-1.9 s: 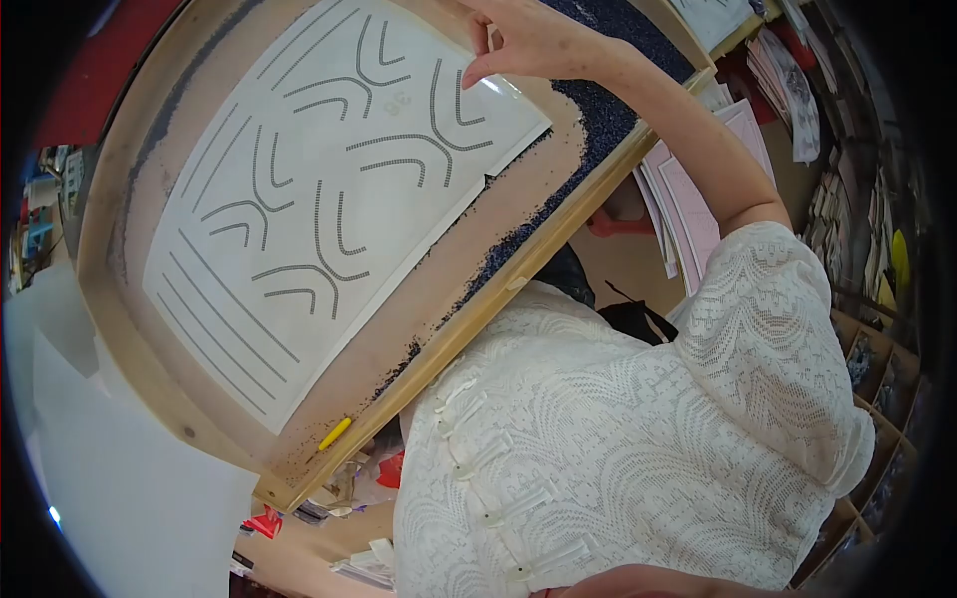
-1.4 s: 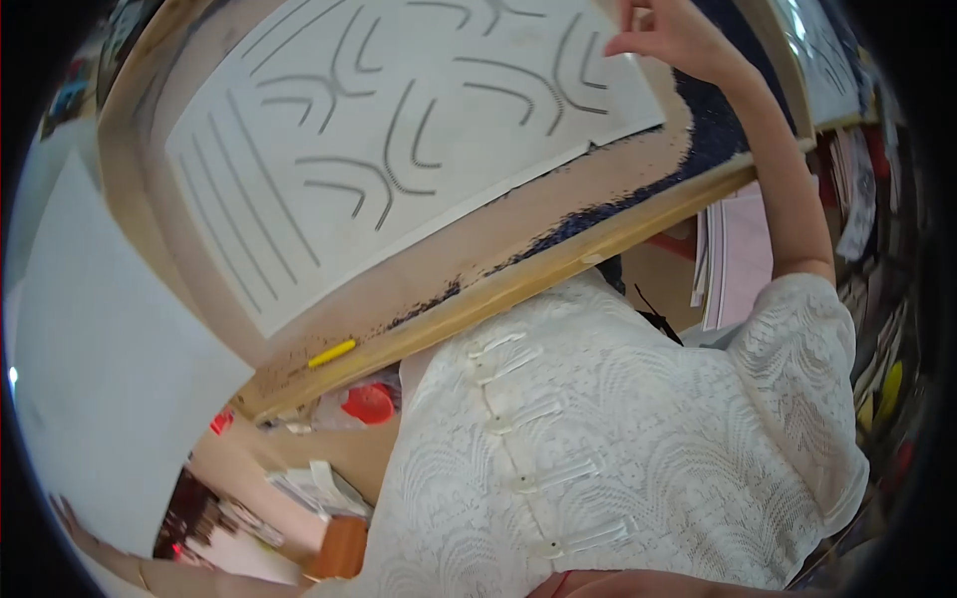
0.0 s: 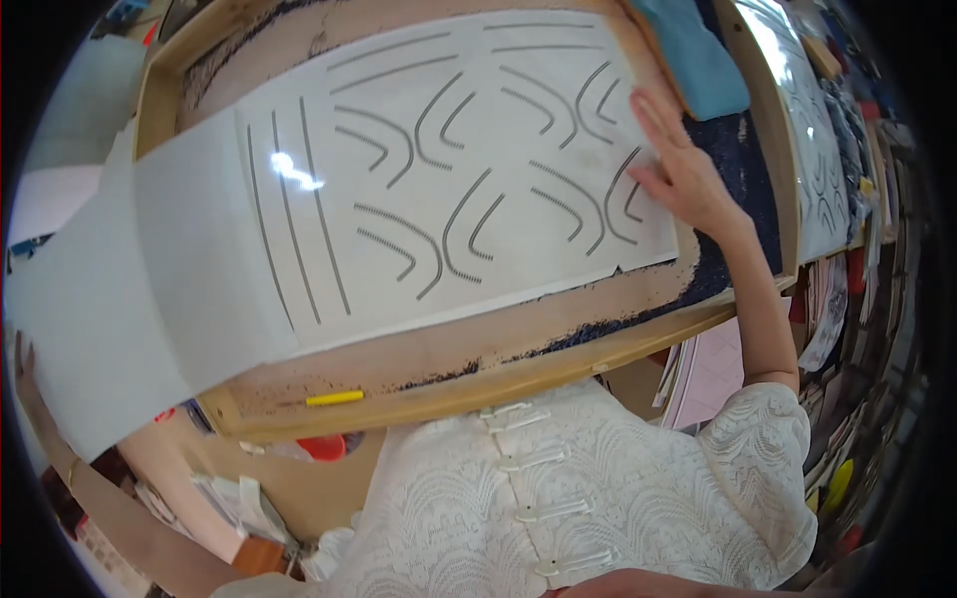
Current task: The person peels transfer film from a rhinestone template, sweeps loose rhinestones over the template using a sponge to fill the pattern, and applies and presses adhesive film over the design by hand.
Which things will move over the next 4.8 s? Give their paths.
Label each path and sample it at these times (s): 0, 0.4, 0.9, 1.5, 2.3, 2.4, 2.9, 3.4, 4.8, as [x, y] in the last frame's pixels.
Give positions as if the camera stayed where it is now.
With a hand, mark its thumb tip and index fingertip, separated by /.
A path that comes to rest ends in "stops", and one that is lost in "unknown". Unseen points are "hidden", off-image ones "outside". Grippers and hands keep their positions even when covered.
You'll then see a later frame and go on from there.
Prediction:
clear adhesive transfer film: [449, 187] [460, 173] [436, 184] [425, 172] [447, 175] [447, 175] [447, 175] [447, 175] [439, 164]
white backing sheet: [135, 292] [153, 277] [171, 279] [162, 280] stops
right hand: [641, 167]/[635, 98] [639, 140]/[631, 95] [639, 127]/[629, 91] [609, 89]/[617, 86] [548, 121]/[546, 64] [541, 200]/[528, 133] [466, 138]/[439, 85] [422, 342]/[367, 292] [427, 184]/[372, 131]

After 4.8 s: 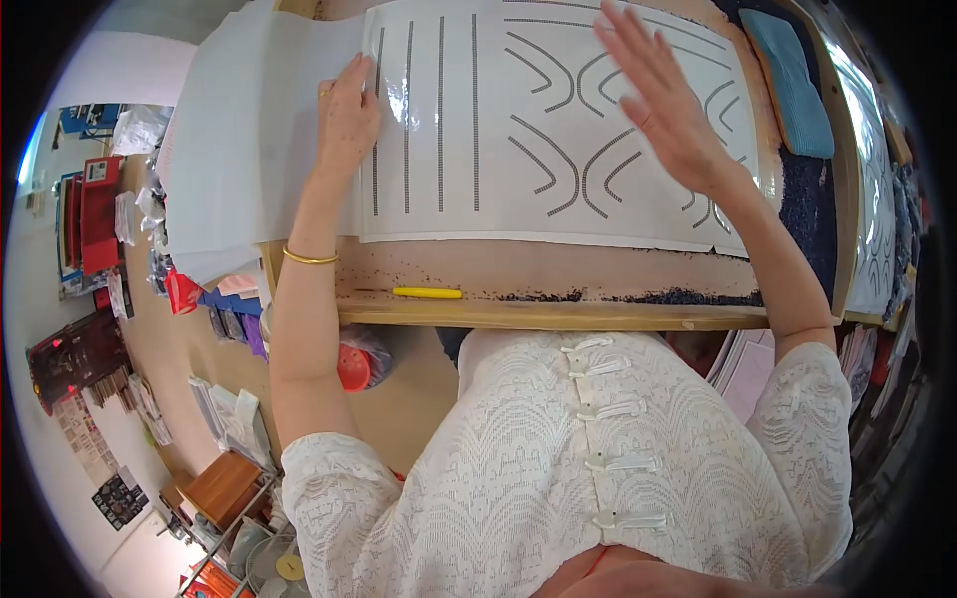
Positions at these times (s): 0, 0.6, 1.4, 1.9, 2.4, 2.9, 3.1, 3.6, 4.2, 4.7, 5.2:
clear adhesive transfer film: [568, 120] [566, 131] [622, 122] [721, 78] outside [326, 29] [524, 53] [597, 119] [579, 128] [608, 124] [612, 113]
white backing sheet: [284, 127] [279, 121] [441, 106] [767, 97] outside [329, 27] [542, 53] [602, 118] [579, 128] [608, 124] [612, 113]
left hand: [364, 97]/[370, 62] [357, 86]/[362, 41] outside unknown
right hand: [606, 110]/[577, 50] [612, 137]/[593, 91] [619, 121]/[602, 79] [733, 39]/outside [620, 1]/outside outside [722, 14]/[725, 35] [699, 57]/[718, 46] [630, 77]/[640, 37] [752, 73]/[749, 67] [740, 77]/[742, 73]

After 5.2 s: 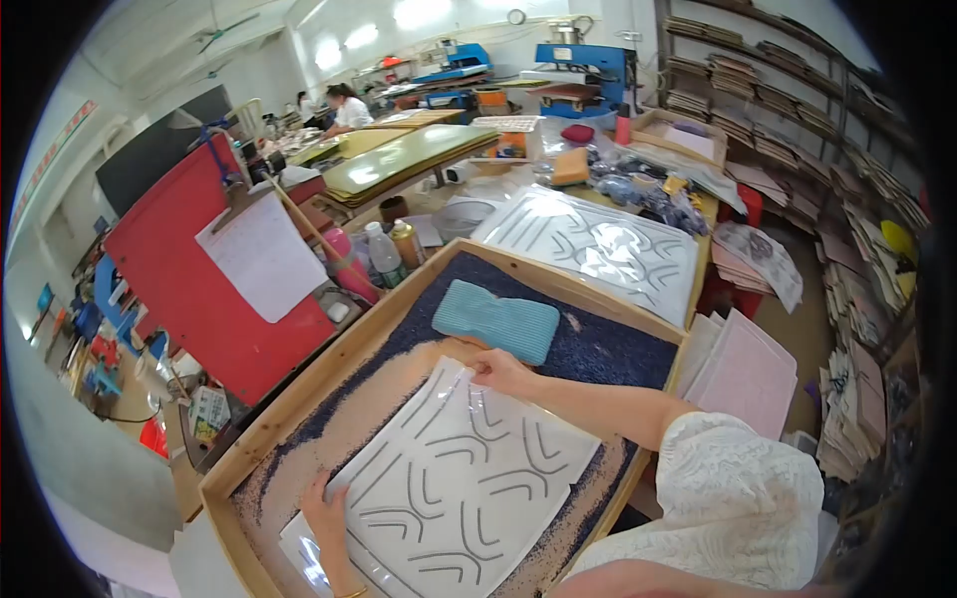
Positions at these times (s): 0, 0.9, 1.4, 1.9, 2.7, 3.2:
clear adhesive transfer film: [449, 493] [446, 506] [438, 516] [430, 523] stops
white backing sheet: [449, 493] [446, 506] [434, 517] [428, 524] stops
right hand: [471, 380]/[470, 373] [470, 376]/[466, 365] [386, 403]/[375, 404] [359, 442]/[351, 436] [359, 474]/[358, 474] [359, 470]/[354, 471]

